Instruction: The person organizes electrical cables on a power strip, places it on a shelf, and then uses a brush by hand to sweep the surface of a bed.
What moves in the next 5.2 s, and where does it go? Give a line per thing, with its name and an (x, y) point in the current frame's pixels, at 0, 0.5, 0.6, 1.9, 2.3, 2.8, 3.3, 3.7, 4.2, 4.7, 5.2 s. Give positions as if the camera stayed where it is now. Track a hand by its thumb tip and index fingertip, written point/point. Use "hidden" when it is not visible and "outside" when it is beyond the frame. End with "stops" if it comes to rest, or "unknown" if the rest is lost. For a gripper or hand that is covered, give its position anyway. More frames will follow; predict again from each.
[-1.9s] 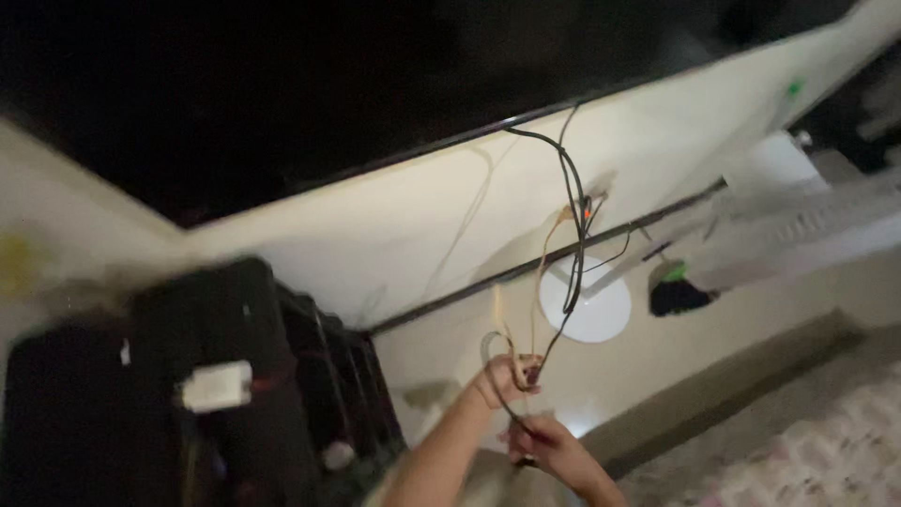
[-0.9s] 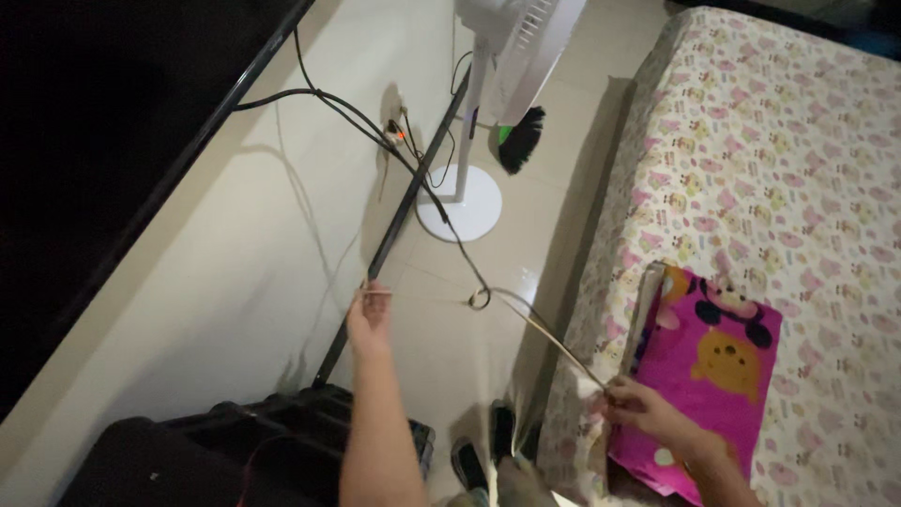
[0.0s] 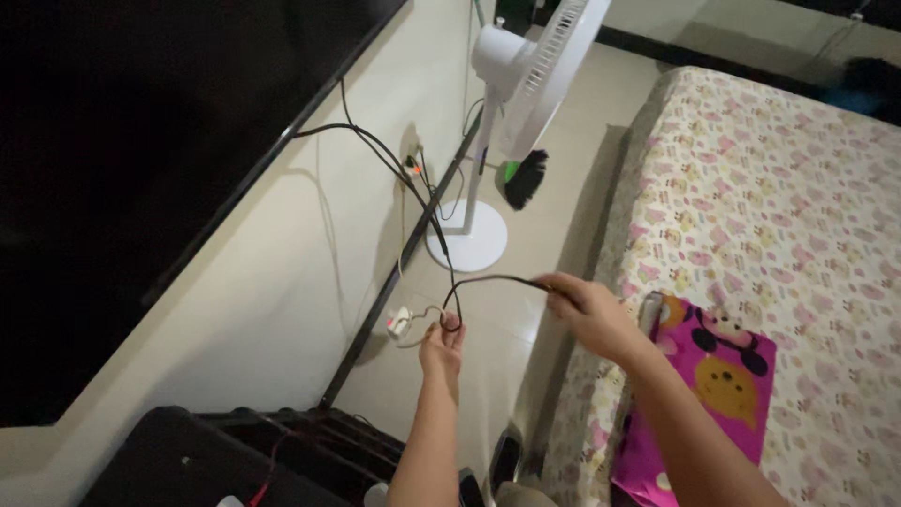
white power strip with cord: (400, 323) (405, 322) (409, 320) (463, 291) (451, 336) (463, 345) (448, 289) (454, 308) (454, 305) (453, 303) (446, 304)
black power cord with plug: (459, 289) (425, 292) (423, 288) (453, 283) (445, 293) (436, 289) (440, 268) (443, 272) (463, 289) (483, 253) (483, 246)
left hand: (436, 320)/(442, 317) (418, 317)/(424, 309) (423, 315)/(427, 311) (486, 330)/(490, 336) (437, 323)/(447, 325) (421, 320)/(436, 319) (435, 311)/(447, 313) (443, 295)/(451, 295) (447, 292)/(460, 295) (429, 285)/(444, 292) (431, 307)/(433, 303)
right hand: (555, 295)/(539, 279) (395, 242)/(376, 230) (391, 221)/(375, 210) (468, 311)/(469, 292) (461, 323)/(462, 320) (451, 322)/(446, 316) (456, 287)/(457, 298) (471, 303)/(455, 294) (502, 299)/(475, 304) (519, 284)/(505, 267) (512, 229)/(498, 225)

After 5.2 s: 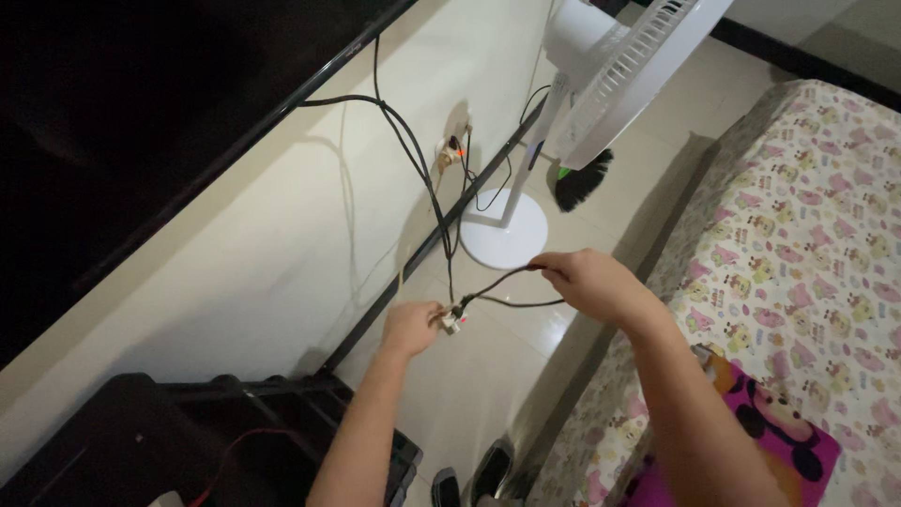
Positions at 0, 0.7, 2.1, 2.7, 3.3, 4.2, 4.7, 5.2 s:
white power strip with cord: (453, 321) (443, 341) (483, 480) outside outside outside outside outside
black power cord with plug: (500, 280) (480, 332) (488, 282) (524, 335) outside (501, 425) (514, 417) (488, 394)
left hand: (436, 321)/(439, 316) (459, 305)/(461, 306) (495, 465)/(495, 465) outside outside outside (538, 506)/outside (485, 451)/(510, 458)
right hand: (538, 269)/(524, 258) (517, 336)/(515, 327) (501, 294)/(496, 292) (570, 463)/(550, 465) outside outside outside/(596, 494) outside/(558, 484)

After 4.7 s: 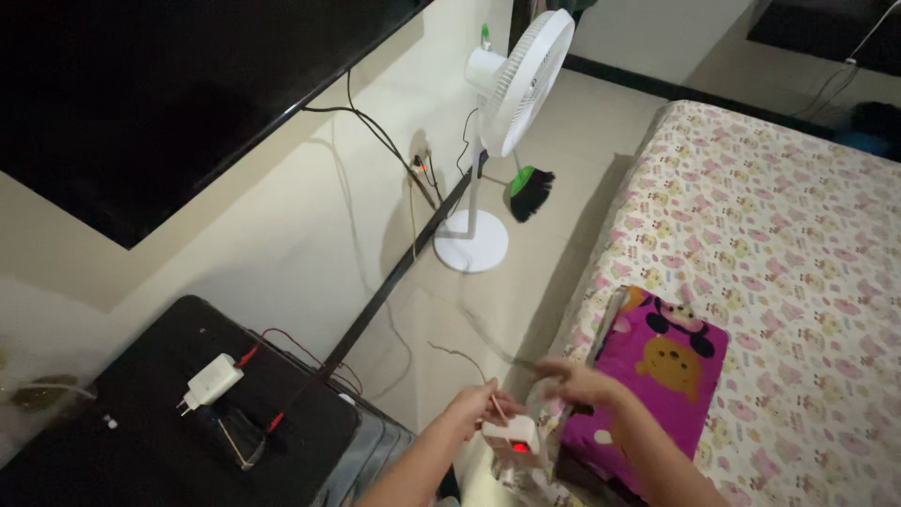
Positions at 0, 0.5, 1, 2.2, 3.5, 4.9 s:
white power strip with cord: (515, 453) (496, 408) (471, 359) (309, 314) (164, 351) (164, 351)
black power cord with plug: (472, 317) (449, 297) (439, 311) (303, 267) (268, 225) (155, 227)
left hand: (496, 381)/(513, 400) (449, 330)/(470, 341) (428, 372)/(455, 355) (268, 335)/(254, 315) (137, 403)/(110, 395) (169, 471)/(155, 461)
right hand: (547, 387)/(539, 368) (503, 371)/(507, 358) (508, 335)/(504, 352) (369, 291)/(370, 304) (280, 243)/(287, 249) (164, 312)/(181, 294)

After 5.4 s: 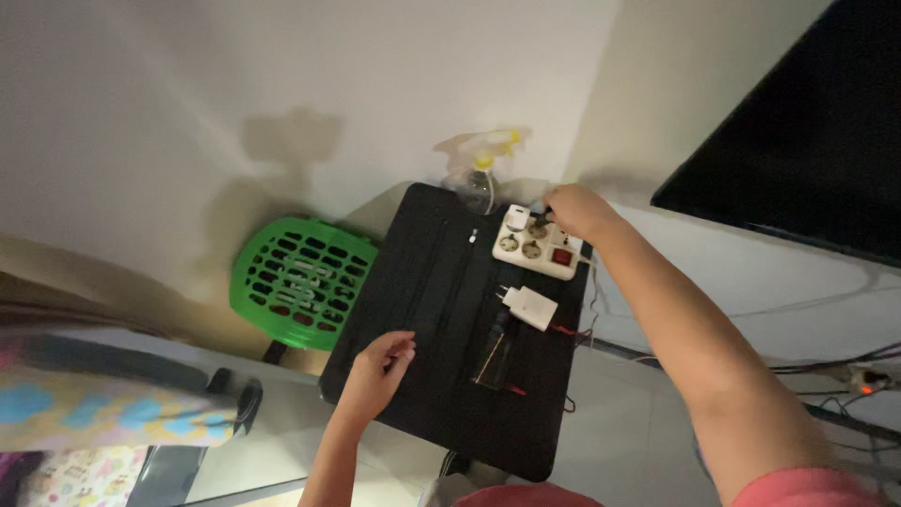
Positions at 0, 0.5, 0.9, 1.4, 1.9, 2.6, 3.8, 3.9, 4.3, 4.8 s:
black power cord with plug: (662, 359) (771, 370) (736, 339) (690, 316) (735, 344) stops
white USB charger: (531, 307) (531, 307) (531, 307) (531, 307) (529, 305) (552, 250) (547, 243) (547, 242) (554, 238) (554, 238)
red charging cable: (572, 387) (572, 387) (572, 387) (572, 387) (572, 387) (576, 360) (576, 379) (575, 376) (578, 360) (578, 360)
left hand: (409, 353)/(410, 337) (470, 285)/(474, 263) (500, 271)/(497, 229) (511, 281)/(511, 252) (485, 282)/(483, 239) (512, 289)/(512, 260) (494, 268)/(484, 233) (494, 273)/(484, 237) (453, 273)/(454, 261) (475, 296)/(466, 293)
right hand: (549, 219)/(553, 212) (550, 219)/(549, 220) (547, 224)/(546, 225) (539, 229)/(554, 213) (533, 333)/(533, 295) (554, 264)/(567, 254) (545, 253)/(544, 228) (541, 250)/(543, 225) (607, 279)/(586, 263) (619, 279)/(624, 259)

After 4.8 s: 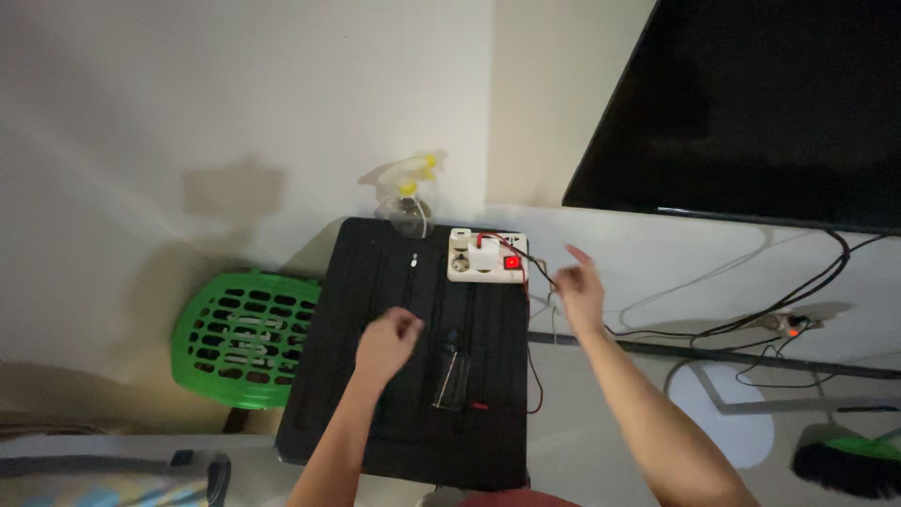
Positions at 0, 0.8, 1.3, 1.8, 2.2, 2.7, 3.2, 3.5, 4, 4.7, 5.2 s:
black vape device: (452, 377) (418, 289) (403, 265) (430, 239) (432, 237) (430, 250) (438, 242) (438, 242) hidden hidden hidden
red charging cable: (532, 359) (520, 363) (521, 330) (520, 298) (520, 299) (533, 297) (533, 297) hidden hidden hidden hidden
left hand: (422, 320)/(414, 319) (423, 301)/(417, 274) (413, 282)/(404, 252) (434, 260)/(430, 232) (437, 257)/(428, 229) (436, 279)/(413, 237) (505, 278)/(503, 266) (651, 367)/(678, 364) outside outside outside
right hand: (556, 276)/(557, 256) (506, 355)/(495, 332) (528, 333)/(527, 328) (527, 305)/(530, 293) (535, 301)/(545, 292) (514, 282)/(532, 238) (583, 271)/(587, 257) (675, 400)/(726, 386) outside outside outside

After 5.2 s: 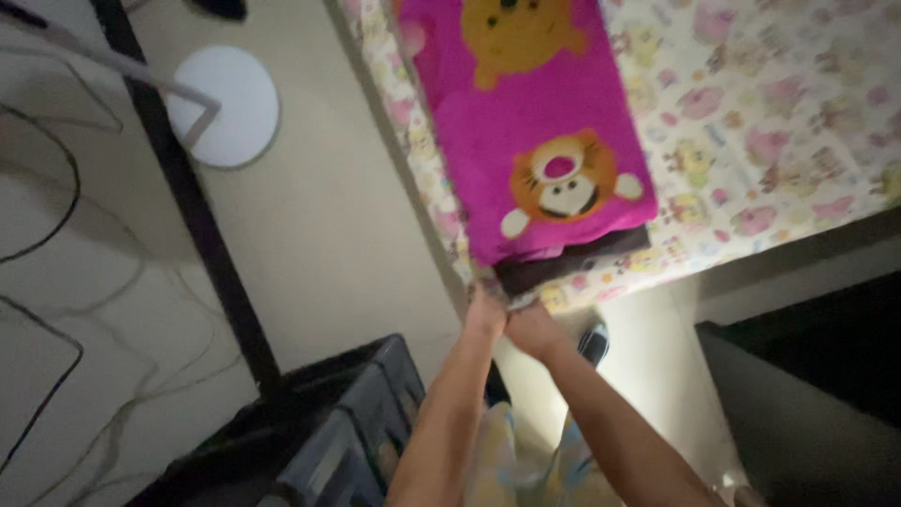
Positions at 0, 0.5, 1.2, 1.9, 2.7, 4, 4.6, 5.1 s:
left hand: (488, 317)/(483, 316) (496, 316)/(499, 309) (709, 290)/(739, 255) (731, 219)/(724, 216) outside unknown
right hand: (514, 328)/(516, 326) (517, 324)/(520, 321) (765, 237)/(760, 206) (810, 104)/(797, 127) outside unknown

